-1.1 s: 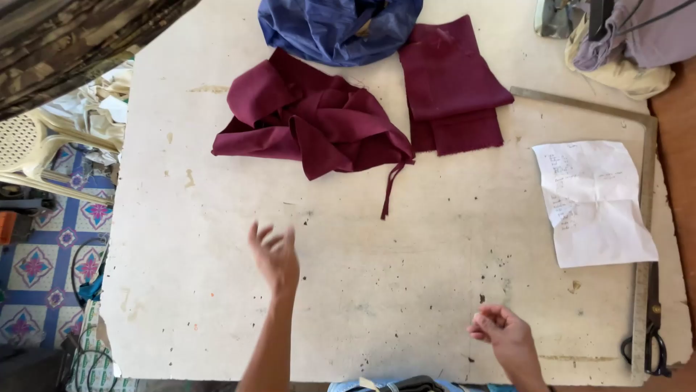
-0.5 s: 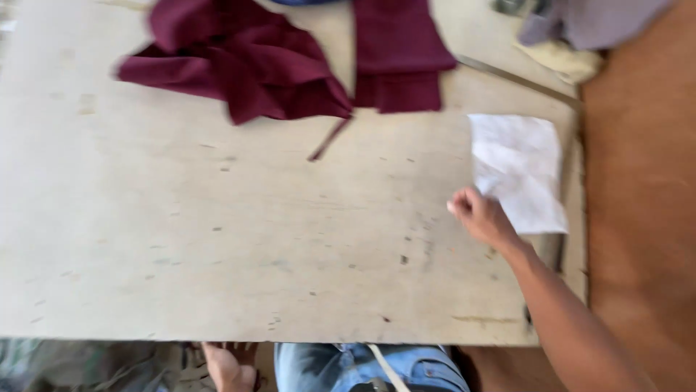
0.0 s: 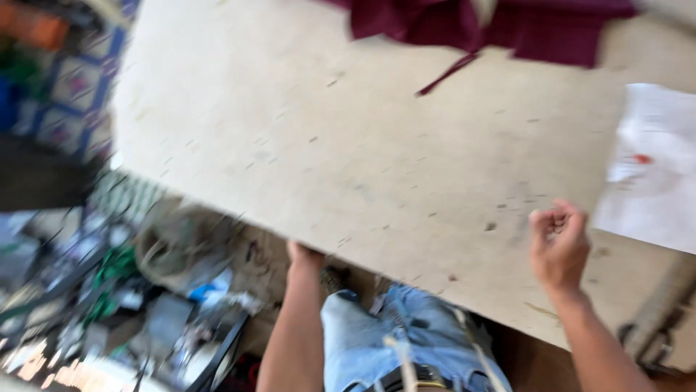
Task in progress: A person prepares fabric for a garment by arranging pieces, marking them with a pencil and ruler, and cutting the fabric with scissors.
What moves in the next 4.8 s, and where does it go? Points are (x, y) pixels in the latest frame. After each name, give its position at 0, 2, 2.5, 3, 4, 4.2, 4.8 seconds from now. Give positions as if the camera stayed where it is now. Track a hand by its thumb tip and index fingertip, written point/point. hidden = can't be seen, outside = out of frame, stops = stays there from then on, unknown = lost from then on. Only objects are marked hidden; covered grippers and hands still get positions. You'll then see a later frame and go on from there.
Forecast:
wooden drawer full of small clutter: hidden (271, 273) (271, 274) (269, 288) (273, 281) stops
white notebook: hidden (293, 198) (293, 198) (293, 198) (269, 232) (246, 284) (256, 328)
left hand: (283, 226)/(302, 219) (228, 321)/(242, 323) (243, 329)/(232, 333) (242, 363)/(235, 349) (240, 357)/(228, 344) (242, 356)/(236, 342) (240, 354)/(227, 339)

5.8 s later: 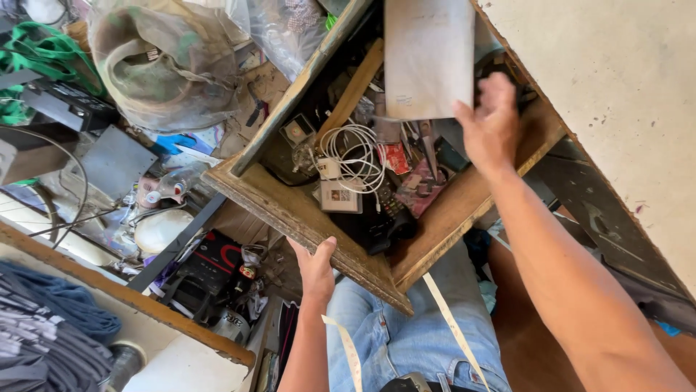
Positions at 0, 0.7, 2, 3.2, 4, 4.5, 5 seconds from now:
wooden drawer full of small clutter: (381, 158) (381, 158) (390, 126) hidden hidden hidden hidden
wooden drawer with bags and brushes: hidden hidden hidden (602, 284) (591, 299) stops
coiled white charger cable: (351, 159) (374, 130) (448, 69) hidden hidden hidden hidden
dark brown bag with strap: hidden hidden hidden (624, 285) (624, 285) (624, 285) (605, 264)
left hand: (334, 252)/(295, 236) (333, 250)/(295, 229) (381, 148)/(353, 154) (373, 232)/(342, 207) (497, 268)/(470, 244) (500, 302)/(491, 272) (497, 300)/(489, 269)
right hand: (454, 105)/(492, 77) (392, 142)/(386, 128) (537, 287)/(530, 276) (512, 285)/(545, 280) (520, 364)/(539, 362) (607, 387)/outside (561, 259)/(587, 255)

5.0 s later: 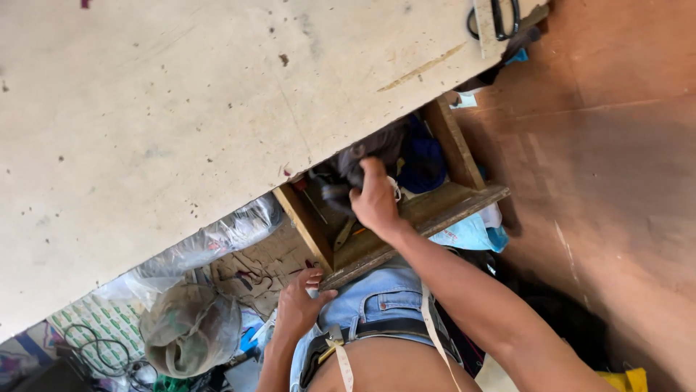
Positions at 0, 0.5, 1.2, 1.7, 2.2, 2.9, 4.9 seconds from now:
dark brown bag with strap: (364, 163) (350, 181) (355, 184) (351, 186) (363, 183) (368, 173) hidden
left hand: (336, 291)/(322, 273) (335, 289)/(323, 272) (336, 274)/(320, 263) (353, 229)/(344, 231) (361, 175)/(359, 206) (370, 221)/(367, 234) unknown
right hand: (356, 189)/(359, 167) (348, 234)/(337, 206) (327, 233)/(333, 220) (371, 204)/(370, 205) (350, 254)/(356, 256) (363, 205)/(368, 188) outside

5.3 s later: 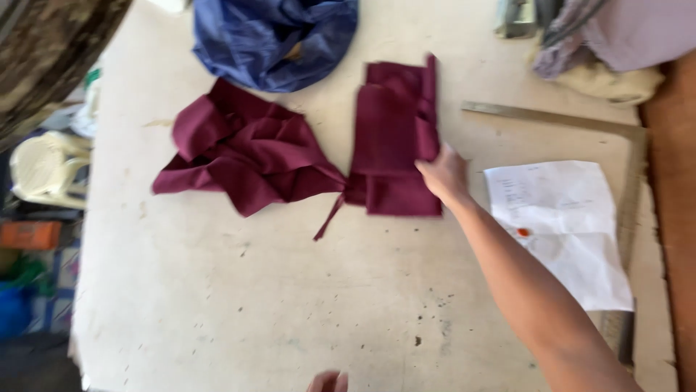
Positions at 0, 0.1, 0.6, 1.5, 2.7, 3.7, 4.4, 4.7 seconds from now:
folded maroon fabric: (397, 139) (407, 176) (391, 319) (356, 304) (334, 295) (339, 294) stops
white paper with measurements: (560, 231) (560, 231) (560, 231) (560, 231) (560, 231) (506, 246) (492, 274) (486, 277)
left hand: (344, 369)/(341, 372) (349, 364)/(344, 364) (374, 332)/(344, 320) (348, 319)/(332, 304) (333, 308)/(312, 296) (336, 312)/(316, 304) (339, 309)/(308, 300) (337, 308)/(306, 298)
right hand: (421, 163)/(429, 154) (426, 202)/(438, 192) (422, 349)/(440, 311) (380, 385)/(385, 364) (509, 238)/(521, 240) (550, 230)/(566, 231) (535, 277)/(545, 288) (529, 284)/(545, 304)

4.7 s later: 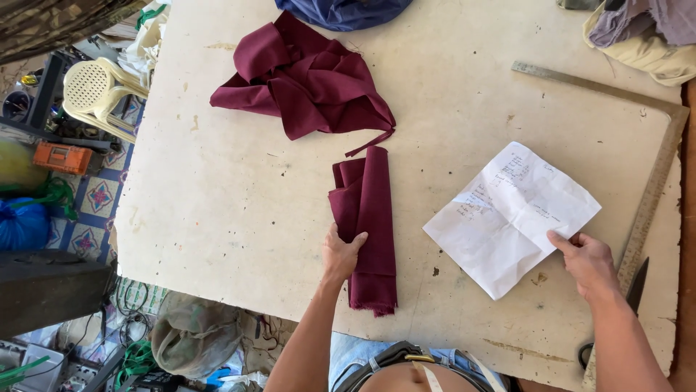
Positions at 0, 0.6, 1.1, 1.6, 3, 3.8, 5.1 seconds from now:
folded maroon fabric: (367, 229) (404, 222) (413, 204) (458, 147) (481, 114) stops
large irregular maroon fabric: (302, 82) (302, 82) (302, 82) (302, 82) (347, 217) (329, 211) (334, 146)
white paper with measurements: (511, 218) (562, 209) (558, 207) (596, 176) (586, 167) stops
left hand: (366, 232)/(334, 224) (404, 224)/(375, 212) (412, 205)/(390, 197) (447, 160)/(410, 140) (328, 267)/(318, 266) (287, 235)/(270, 209) (179, 118)/(179, 124)
right hand: (550, 232)/(562, 251) (613, 210)/(620, 227) (616, 208)/(618, 223) (666, 182)/(678, 191) (386, 211)/(391, 198) (450, 241)/(463, 234) (516, 145)/(517, 151)

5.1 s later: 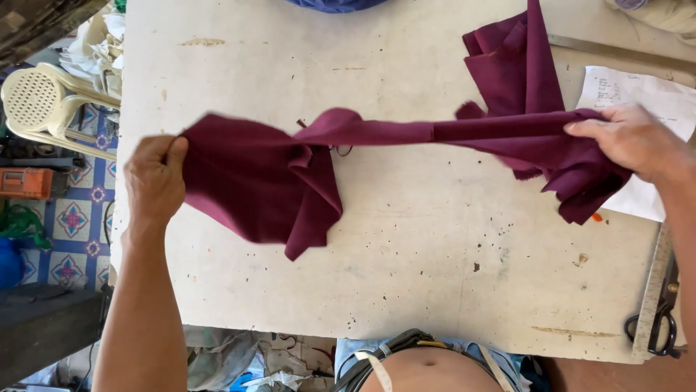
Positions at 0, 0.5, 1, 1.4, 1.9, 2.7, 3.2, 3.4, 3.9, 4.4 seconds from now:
large irregular maroon fabric: (359, 147) (380, 207) (372, 216) (353, 213) (353, 207) (372, 196) (347, 197) (374, 160) (394, 215) (392, 211)
left hand: (182, 139)/(181, 145) (314, 321)/(292, 296) (330, 197)/(330, 189) (281, 172)/(264, 153) (338, 221)/(316, 190) (372, 247)/(366, 193) (319, 240)/(321, 239) (317, 163)/(312, 158) (398, 295)/(387, 266) (395, 256)/(368, 222)
right hand: (568, 127)/(565, 132) (594, 201)/(609, 175) (471, 240)/(477, 212) (480, 229)/(494, 227) (548, 207)/(562, 206) (548, 247)/(564, 232) (510, 209)/(513, 209) (618, 119)/(613, 115) (576, 296)/(578, 261) (638, 330)/(656, 326)

